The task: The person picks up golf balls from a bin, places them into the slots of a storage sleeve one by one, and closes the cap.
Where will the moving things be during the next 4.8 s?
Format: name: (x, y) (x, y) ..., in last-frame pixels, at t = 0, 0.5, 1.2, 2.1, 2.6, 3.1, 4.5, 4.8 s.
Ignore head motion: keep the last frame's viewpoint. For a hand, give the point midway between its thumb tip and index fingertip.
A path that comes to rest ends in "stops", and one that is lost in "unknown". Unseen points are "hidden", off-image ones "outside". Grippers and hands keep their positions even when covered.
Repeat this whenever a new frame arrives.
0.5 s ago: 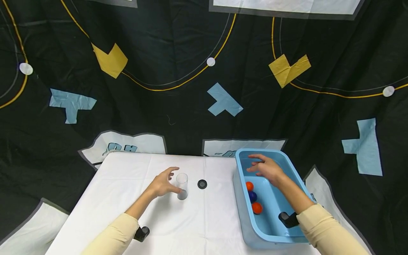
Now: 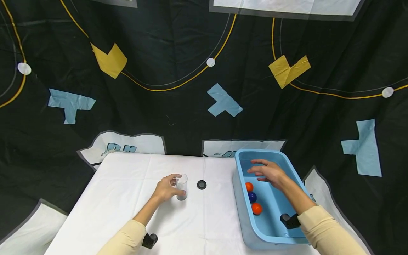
orange golf ball: (256, 209) (256, 209) (256, 209) (256, 209) (256, 208) (256, 209) (247, 167) (229, 167)
left hand: (184, 185) (184, 186) (191, 182) (191, 182) (190, 182) (189, 183) (194, 182) (195, 182)
right hand: (251, 166) (251, 167) (258, 178) (258, 200) (257, 205) (257, 206) (245, 164) (229, 164)

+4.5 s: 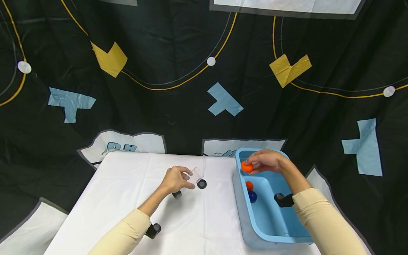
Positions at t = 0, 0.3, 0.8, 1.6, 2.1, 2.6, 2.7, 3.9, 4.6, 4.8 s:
orange golf ball: (247, 166) (230, 166) (214, 170) (208, 173) (206, 174) (188, 189) (186, 191) (182, 191) (179, 190) (179, 190)
right hand: (245, 163) (229, 164) (213, 168) (207, 170) (206, 171) (206, 171) (206, 171) (246, 161) (255, 182) (256, 185)

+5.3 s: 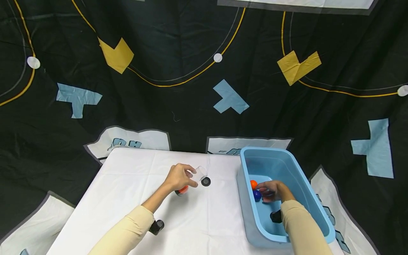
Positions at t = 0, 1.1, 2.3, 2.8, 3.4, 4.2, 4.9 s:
blue golf ball: (257, 196) (258, 196) (260, 168) (246, 160) (221, 166) (212, 170) (207, 173)
right hand: (259, 190) (259, 192) (260, 164) (244, 156) (220, 162) (210, 168) (209, 169)

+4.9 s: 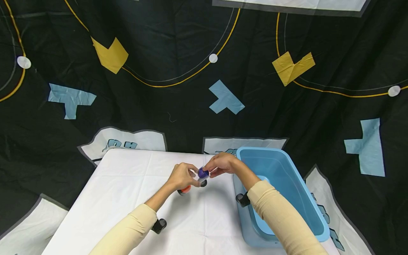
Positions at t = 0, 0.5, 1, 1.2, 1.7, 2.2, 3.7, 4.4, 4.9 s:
blue golf ball: (203, 174) (192, 178) (189, 179) (189, 179) (188, 180) (186, 181) (188, 180) (190, 180) (192, 179)
orange golf ball: (250, 185) (250, 185) (250, 185) (250, 185) (250, 185) (250, 185) (254, 176) (245, 154) (217, 165)
right hand: (205, 169) (215, 163) (246, 157) (255, 162) (254, 173) (254, 179) (256, 172) (243, 150) (216, 161)

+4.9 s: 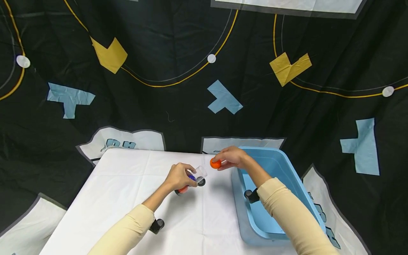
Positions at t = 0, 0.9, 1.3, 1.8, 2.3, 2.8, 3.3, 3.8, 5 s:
clear plastic storage sleeve: (190, 181) (191, 181) (191, 182) (188, 182) (181, 181) (174, 181) stops
black round cap: (201, 181) (201, 181) (201, 181) (201, 181) (201, 181) (201, 181) (200, 181) (200, 181) (202, 162)
orange golf ball: (182, 188) (183, 188) (183, 188) (181, 189) (173, 188) (167, 188) stops
blue golf ball: (191, 178) (192, 179) (192, 179) (189, 179) (181, 178) (174, 178) stops
orange golf ball: (215, 164) (205, 171) (204, 172) (197, 175) (189, 174) (183, 174) stops
left hand: (198, 180) (199, 180) (199, 180) (197, 181) (189, 180) (182, 179) stops
right hand: (214, 160) (204, 169) (203, 169) (203, 168) (203, 166) (203, 166) (202, 177) (202, 181) (204, 164)

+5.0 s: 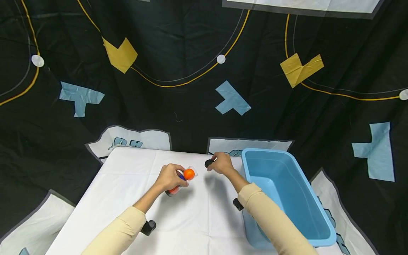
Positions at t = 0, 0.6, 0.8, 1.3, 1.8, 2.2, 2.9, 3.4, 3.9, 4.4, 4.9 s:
clear plastic storage sleeve: (180, 181) (184, 182) (185, 182) (189, 184) (193, 184) (196, 184) (197, 183) (200, 186) stops
black round cap: (209, 164) (210, 173) (210, 174) (212, 175) (212, 172) (210, 173) (211, 173) (212, 177) stops
orange golf ball: (173, 188) (177, 189) (178, 189) (182, 190) (186, 190) (188, 190) (190, 191) (194, 194) stops
blue golf ball: (181, 178) (185, 178) (186, 180) (190, 181) (194, 181) (196, 181) (198, 180) (200, 183) stops
orange golf ball: (189, 174) (193, 175) (194, 176) (198, 177) (202, 178) (204, 178) (206, 178) (207, 181) stops
left hand: (188, 179) (192, 180) (194, 181) (198, 183) (202, 183) (204, 183) (206, 183) (207, 186) stops
right hand: (211, 165) (212, 175) (212, 177) (213, 178) (210, 174) (207, 174) (209, 174) (211, 175) (210, 178) stops

